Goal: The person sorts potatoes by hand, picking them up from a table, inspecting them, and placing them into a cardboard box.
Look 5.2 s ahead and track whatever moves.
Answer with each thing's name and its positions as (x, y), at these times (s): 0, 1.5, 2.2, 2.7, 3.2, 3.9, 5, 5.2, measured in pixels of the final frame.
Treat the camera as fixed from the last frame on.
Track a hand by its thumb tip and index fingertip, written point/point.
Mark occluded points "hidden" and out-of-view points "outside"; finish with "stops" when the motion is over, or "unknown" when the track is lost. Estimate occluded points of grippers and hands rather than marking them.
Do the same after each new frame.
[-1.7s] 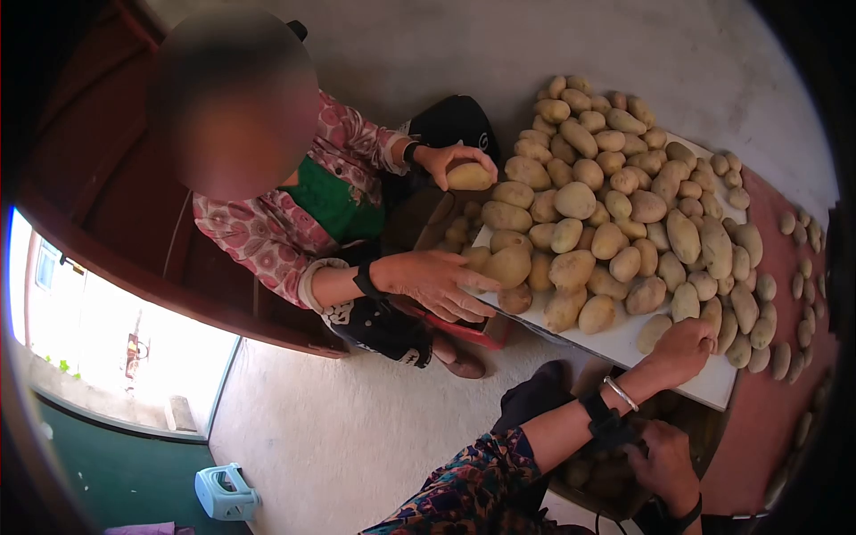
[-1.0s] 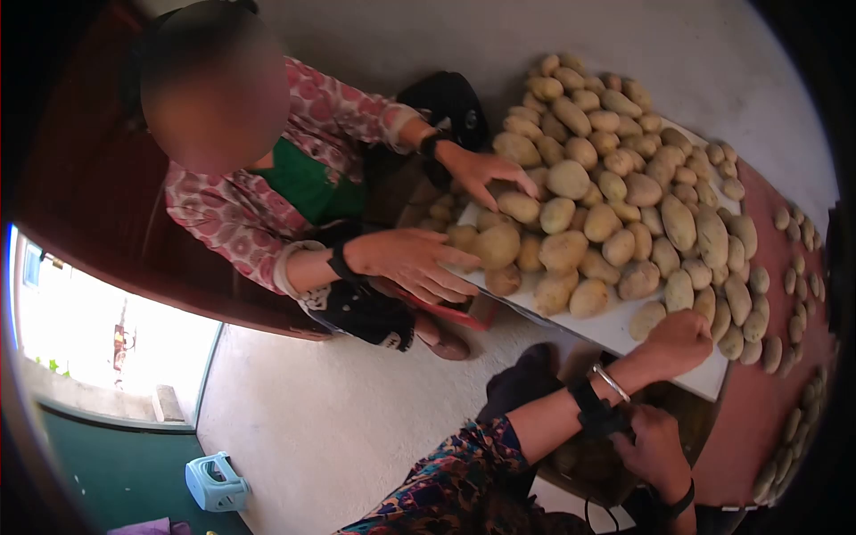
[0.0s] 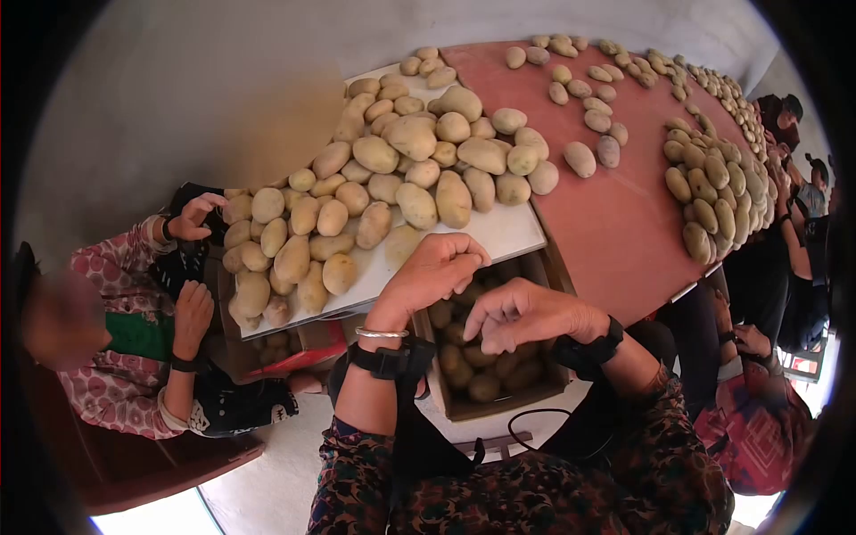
large oblong potato: (411, 136) (495, 381) hidden hidden hidden hidden hidden hidden
left hand: (478, 260)/(486, 266) (486, 383)/(495, 369) (551, 378)/(556, 352) (491, 337)/(491, 316) (468, 330)/(465, 310) (437, 323)/(443, 309) (493, 325)/(491, 310) (490, 305)/(487, 293)
right hand: (486, 349)/(475, 343) (673, 320)/(650, 317) (577, 320)/(558, 319) (380, 177)/(377, 134) (384, 183)/(386, 144) (530, 346)/(537, 329) (484, 101)/(489, 92) (465, 95)/(476, 87)

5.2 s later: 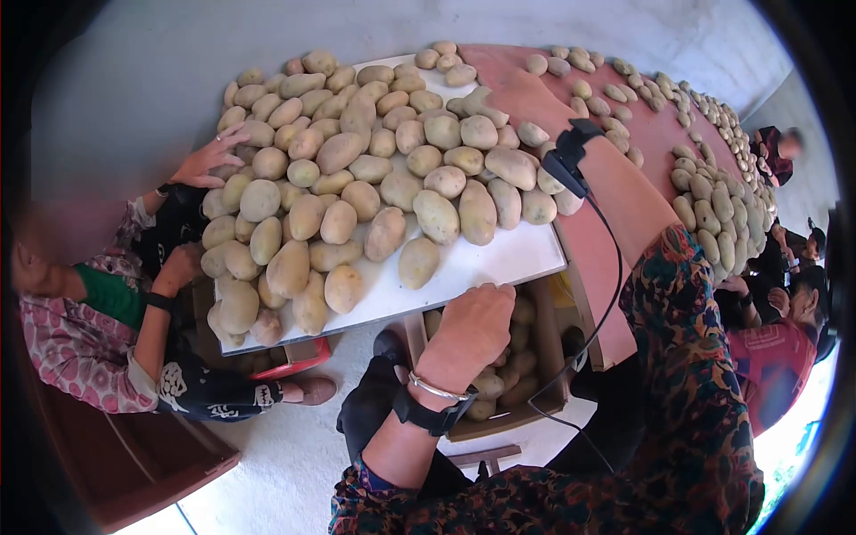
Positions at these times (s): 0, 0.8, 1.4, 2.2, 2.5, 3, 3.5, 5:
plump pale potato: (477, 102) (525, 216) hidden hidden hidden hidden hidden hidden
left hand: (505, 316)/(502, 303) (484, 299)/(481, 297) (488, 303)/(490, 301) (476, 300)/(481, 292) (478, 298)/(482, 294) (480, 298)/(483, 289) (483, 296)/(483, 289) (462, 285)/(460, 279)
right hand: (493, 97)/(501, 91) (534, 240)/(522, 199) (339, 240)/(284, 135) (517, 170)/(507, 147) (515, 173)/(505, 144) (477, 152)/(473, 109) (460, 156)/(460, 126) (602, 173)/(598, 170)

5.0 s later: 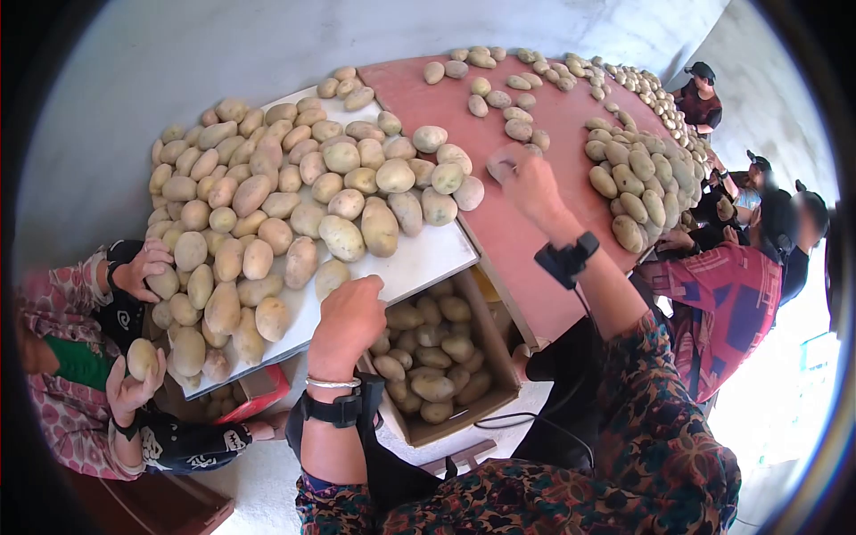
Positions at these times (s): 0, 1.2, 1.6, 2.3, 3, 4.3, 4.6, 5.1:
smooth pale yellow potato: hidden (437, 128) (446, 102) (472, 310) (514, 300) hidden hidden hidden
small tan potato: hidden hidden hidden (407, 288) (434, 335) (403, 292) (447, 312) hidden
left hand: (378, 301)/(376, 296) (384, 304)/(388, 298) (386, 293)/(389, 286) (389, 244)/(412, 263) (441, 347)/(435, 319) (381, 254)/(420, 288) (444, 303)/(438, 319) (443, 347)/(421, 346)
right hand: (499, 166)/(496, 164) (447, 140)/(437, 112) (459, 123)/(441, 78) (450, 274)/(425, 251) (511, 269)/(492, 280) (392, 262)/(386, 241) (346, 237)/(354, 221) (337, 247)/(340, 217)

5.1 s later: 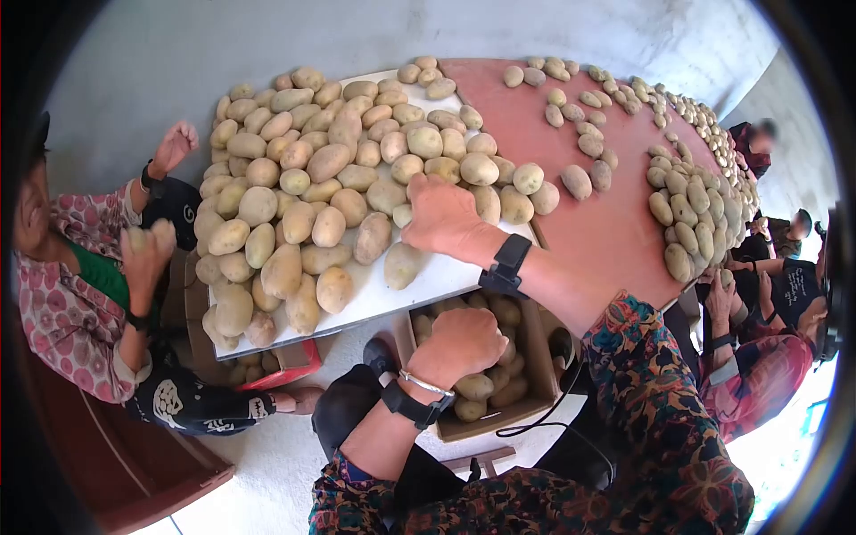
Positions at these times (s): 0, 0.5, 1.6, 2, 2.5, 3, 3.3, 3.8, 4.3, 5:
greenish speckled potato: (405, 214) (554, 227) (478, 378) hidden hidden hidden hidden hidden hidden hidden
tapered yellow-brown potato: (486, 203) (486, 203) (486, 203) (472, 202) (454, 201) (535, 279) (525, 368) hidden hidden hidden
left hand: (503, 342)/(479, 338) (483, 341)/(470, 335) (443, 318)/(451, 314) (461, 330)/(470, 318) (461, 331)/(467, 314) (434, 318)/(441, 306) (432, 315)/(442, 306) (454, 313)/(455, 302) (460, 306)/(462, 288) (459, 297)/(454, 288)
right hand: (414, 224)/(421, 196) (578, 206)/(538, 202) (482, 383)/(479, 361) (480, 245)/(471, 237) (444, 237)/(456, 196) (554, 279)/(548, 264) (550, 365)/(539, 345) (468, 316)/(459, 292) (445, 299)/(441, 278) (442, 285)/(436, 267)

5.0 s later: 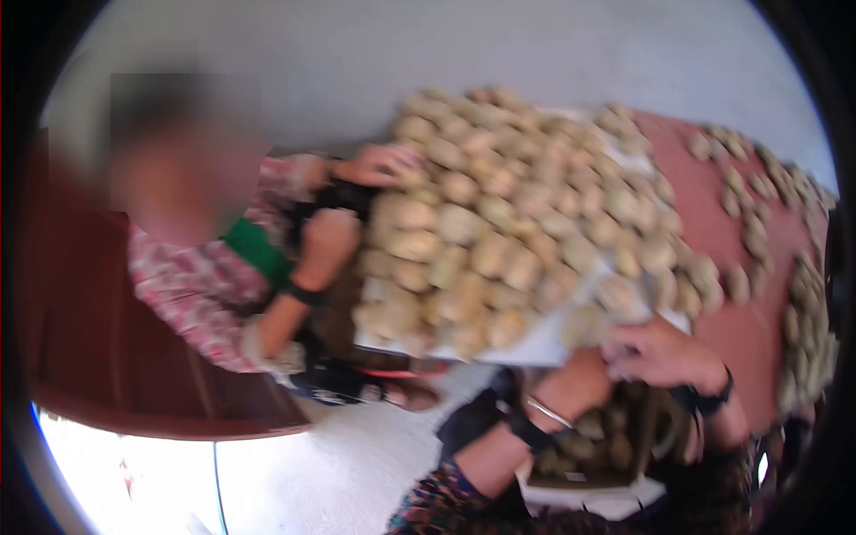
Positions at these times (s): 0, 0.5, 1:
right hand: (614, 374)/(615, 356) (650, 231)/(649, 218) (622, 231)/(624, 212)

